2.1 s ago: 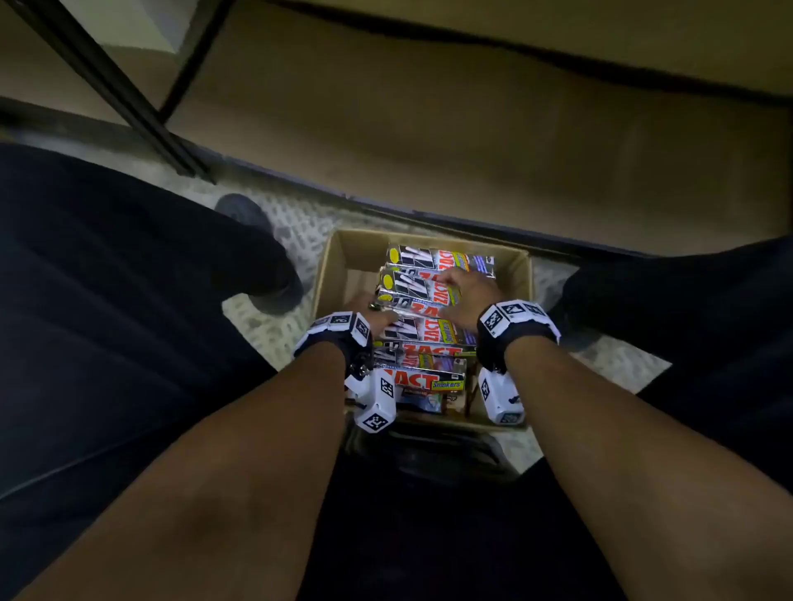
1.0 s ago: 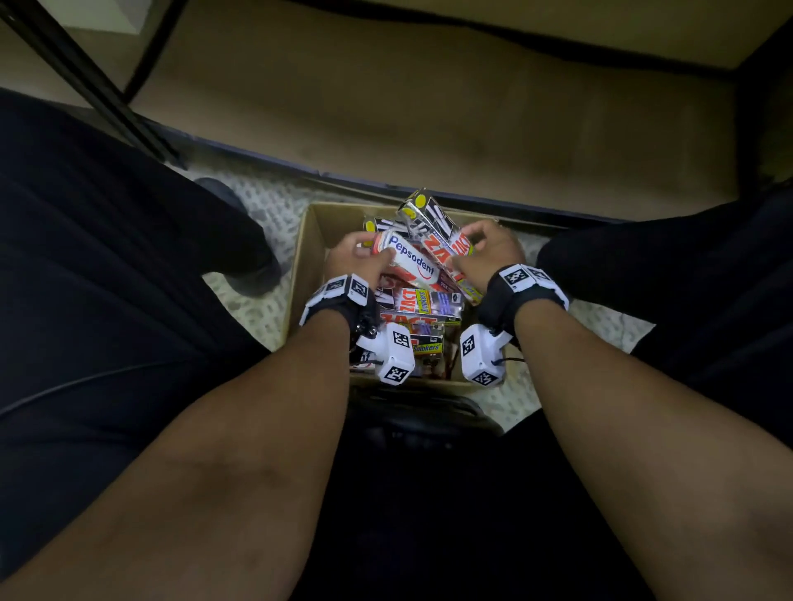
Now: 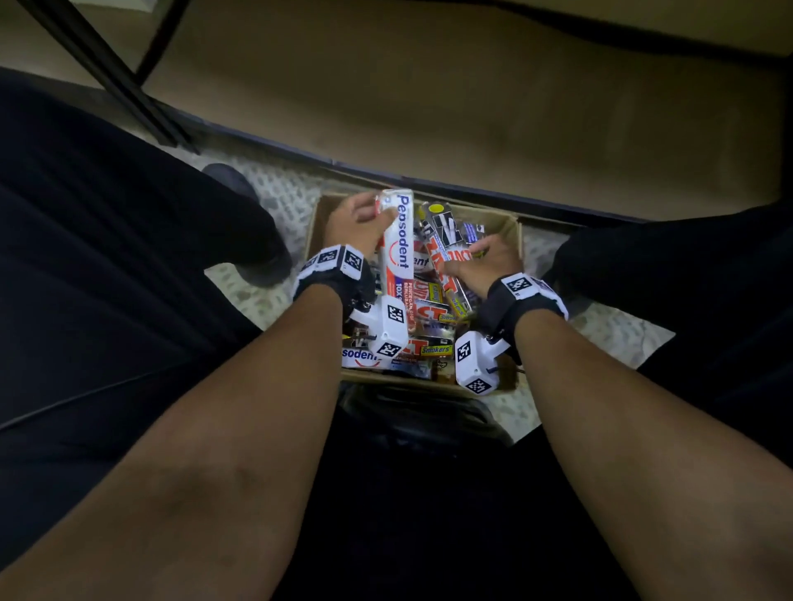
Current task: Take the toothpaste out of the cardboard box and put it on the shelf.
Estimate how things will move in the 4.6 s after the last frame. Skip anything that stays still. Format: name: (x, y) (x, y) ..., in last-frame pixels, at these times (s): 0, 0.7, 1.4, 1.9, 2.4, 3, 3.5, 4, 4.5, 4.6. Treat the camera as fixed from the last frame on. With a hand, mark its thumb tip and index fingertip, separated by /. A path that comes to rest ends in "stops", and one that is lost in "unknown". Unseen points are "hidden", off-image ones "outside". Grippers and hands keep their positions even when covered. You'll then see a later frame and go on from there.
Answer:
white and red Pepsodent toothpaste box: (398, 248) (391, 251) (425, 183) outside outside outside outside outside stops
black Zact Smokers toothpaste box: (449, 257) (448, 259) (511, 178) outside outside outside outside outside stops
black Zact Smokers toothpaste box: (468, 233) (468, 233) (468, 233) (468, 233) (468, 233) (468, 233) (468, 233) (468, 233) (468, 233) (422, 218)
left hand: (395, 214)/(377, 201) (404, 268)/(383, 242) (443, 203)/(416, 148) outside outside outside outside (457, 32)/(460, 39) (371, 236)/(371, 243) (360, 254)/(362, 252)
right hand: (439, 265)/(468, 251) (445, 272)/(464, 249) (499, 201)/(537, 165) outside outside outside outside (577, 79)/(545, 78) (481, 233)/(463, 232) (468, 243)/(455, 229)

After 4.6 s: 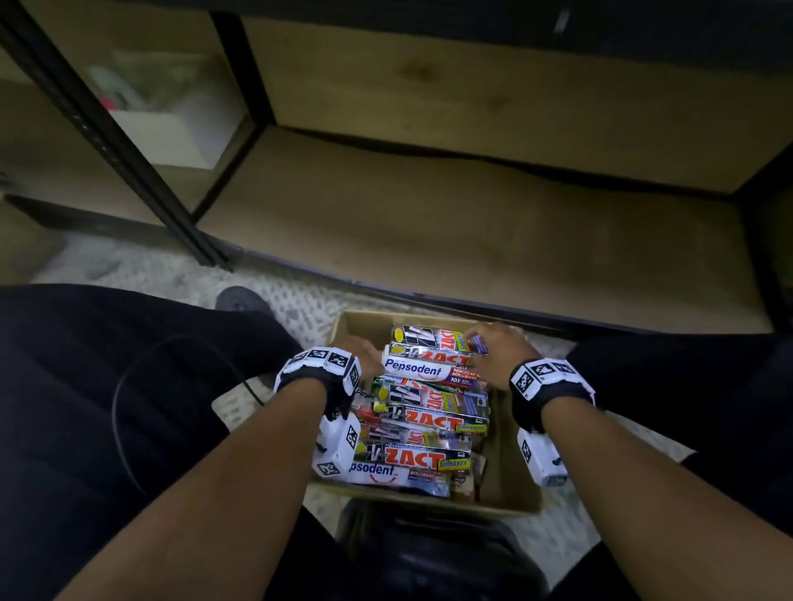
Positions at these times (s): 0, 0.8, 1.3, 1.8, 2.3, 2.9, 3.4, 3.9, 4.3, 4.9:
white and red Pepsodent toothpaste box: (430, 369) (425, 377) (427, 358) (400, 349) (398, 375) (415, 383) (413, 385) (413, 336) (417, 94) outside
black Zact Smokers toothpaste box: (437, 340) (433, 346) (450, 339) (471, 369) (465, 379) (459, 373) (463, 377) (485, 340) (628, 59) outside
left hand: (376, 365)/(378, 363) (394, 372)/(388, 354) (407, 356)/(397, 343) (382, 287)/(375, 298) (401, 325)/(387, 327) (422, 360)/(409, 360) (429, 375)/(406, 367) (427, 314)/(402, 300) (449, 30)/outside outside
right hand: (478, 356)/(465, 341) (460, 368)/(459, 341) (471, 369)/(472, 350) (479, 389)/(486, 380) (462, 392)/(482, 397) (445, 378)/(470, 360) (460, 381)/(475, 376) (470, 340)/(496, 328) (603, 69)/(641, 77) outside

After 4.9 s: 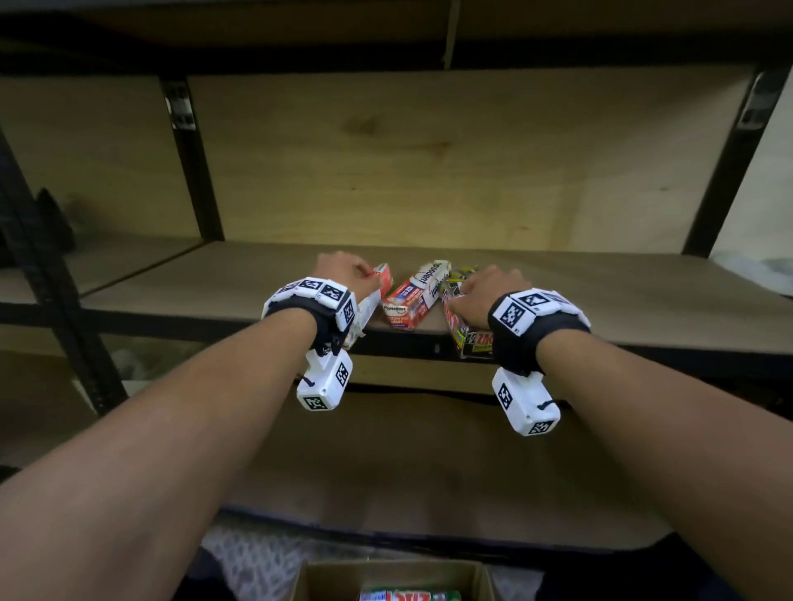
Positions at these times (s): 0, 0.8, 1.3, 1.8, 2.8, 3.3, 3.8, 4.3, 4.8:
black Zact Smokers toothpaste box: (468, 315) (461, 297) stops
green Zact toothpaste box: (409, 596) (409, 596) (409, 596) (409, 596) (395, 599) outside outside outside outside
left hand: (381, 272)/(375, 271) (385, 274)/(389, 278) (368, 326)/(368, 331) (374, 524)/(375, 526) outside outside outside/(331, 586) (355, 588)/(343, 584) outside
right hand: (446, 303)/(464, 300) (448, 271)/(468, 282) (461, 357)/(475, 365) (442, 528)/(442, 537) outside/(425, 590) outside/(428, 600) outside outside outside

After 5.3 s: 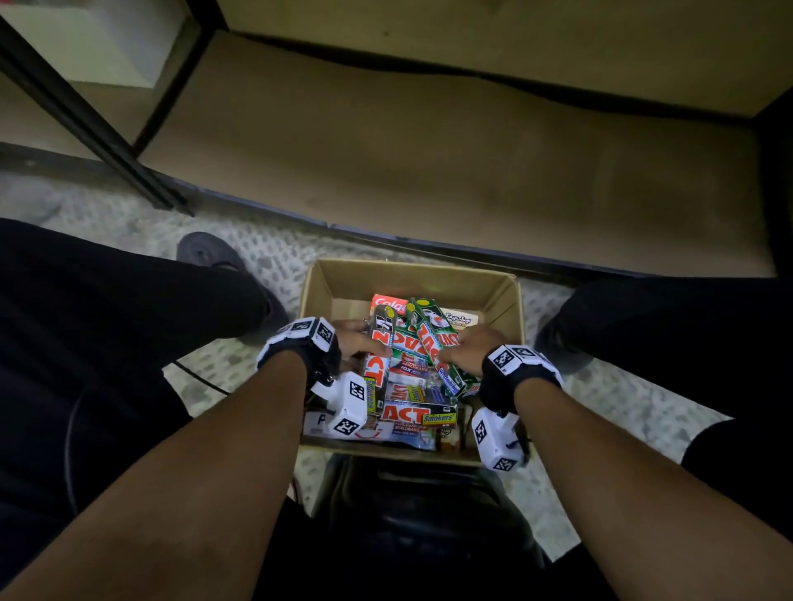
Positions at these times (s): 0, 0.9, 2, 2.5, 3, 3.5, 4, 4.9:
black Zact Smokers toothpaste box: (378, 359) (396, 354) hidden outside outside outside outside hidden
green Zact toothpaste box: (439, 346) (439, 331) hidden outside outside outside outside hidden
green Zact toothpaste box: hidden hidden hidden hidden hidden hidden (445, 400) (406, 341)
left hand: (389, 356)/(386, 341) (427, 332)/(389, 326) unknown

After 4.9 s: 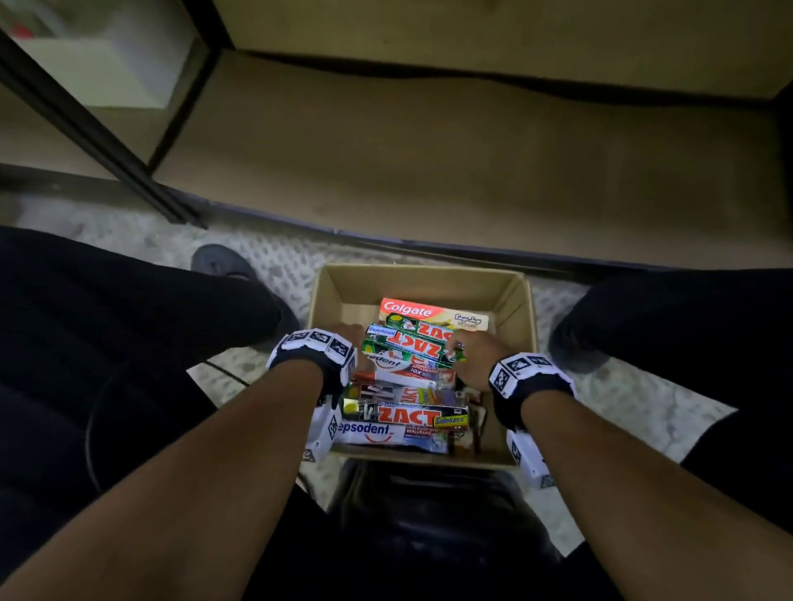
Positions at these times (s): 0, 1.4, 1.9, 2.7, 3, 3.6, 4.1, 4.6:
white and red Pepsodent toothpaste box: (406, 366) (406, 366) (398, 378) (385, 373) (380, 354) (392, 340) (393, 346) (387, 333)
green Zact toothpaste box: (414, 343) (415, 349) (407, 353) (428, 344) (455, 331) (447, 341) (445, 339) (439, 336)
left hand: (370, 365)/(358, 337) (362, 377)/(354, 352) (385, 373)/(358, 364) (370, 373)/(364, 361) (361, 364)/(358, 356) (388, 366)/(372, 340) (397, 338)/(378, 340) (397, 336)/(377, 331)
right hand: (459, 366)/(448, 354) (468, 350)/(452, 327) (439, 356)/(455, 350) (459, 369)/(468, 352) (470, 366)/(483, 348) (447, 356)/(461, 357) (443, 352)/(454, 351) (428, 354)/(437, 344)

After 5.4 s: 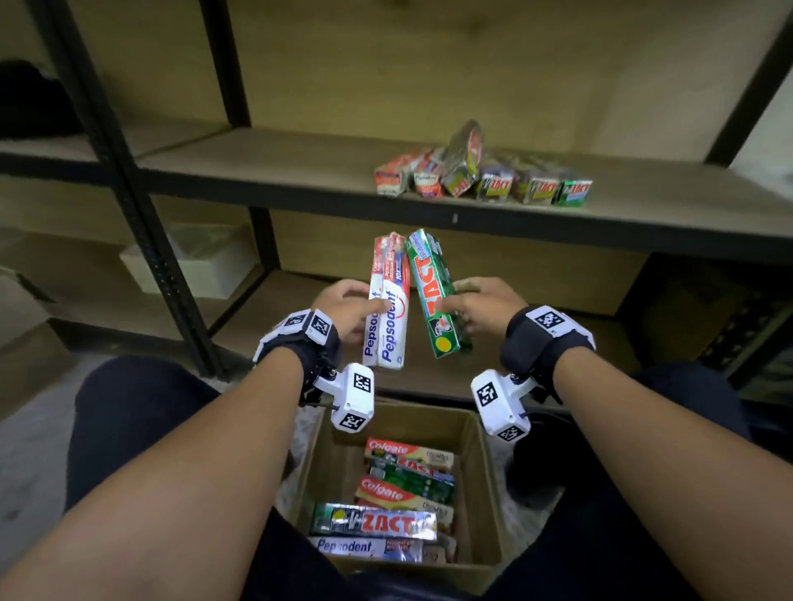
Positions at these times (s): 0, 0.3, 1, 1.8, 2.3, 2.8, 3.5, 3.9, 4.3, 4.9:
white and red Pepsodent toothpaste box: (388, 300) (397, 195) (385, 132) (381, 155) (362, 160) (362, 160) hidden hidden hidden hidden
green Zact toothpaste box: (435, 292) (471, 186) (518, 154) (508, 144) (520, 152) (520, 152) hidden hidden hidden hidden
black Zact Smokers toothpaste box: (375, 522) (375, 522) (375, 522) (375, 522) (375, 522) (375, 522) (375, 522) (396, 515) (396, 507) (374, 488)
left hand: (392, 305)/(377, 293) (401, 196)/(385, 183) (386, 122)/(388, 99) (388, 140)/(384, 146) (407, 207)/(408, 217) (395, 360)/(394, 367) (391, 503)/(389, 496) (387, 526)/(393, 508) (384, 523)/(389, 505) (371, 513)/(353, 494)
right hand: (434, 306)/(440, 296) (472, 198)/(479, 185) (522, 140)/(517, 127) (510, 151)/(515, 143) (522, 205)/(519, 215) (466, 360)/(460, 372) (427, 469)/(424, 456) (430, 485)/(423, 465) (434, 492)/(427, 470) (420, 502)/(426, 479)

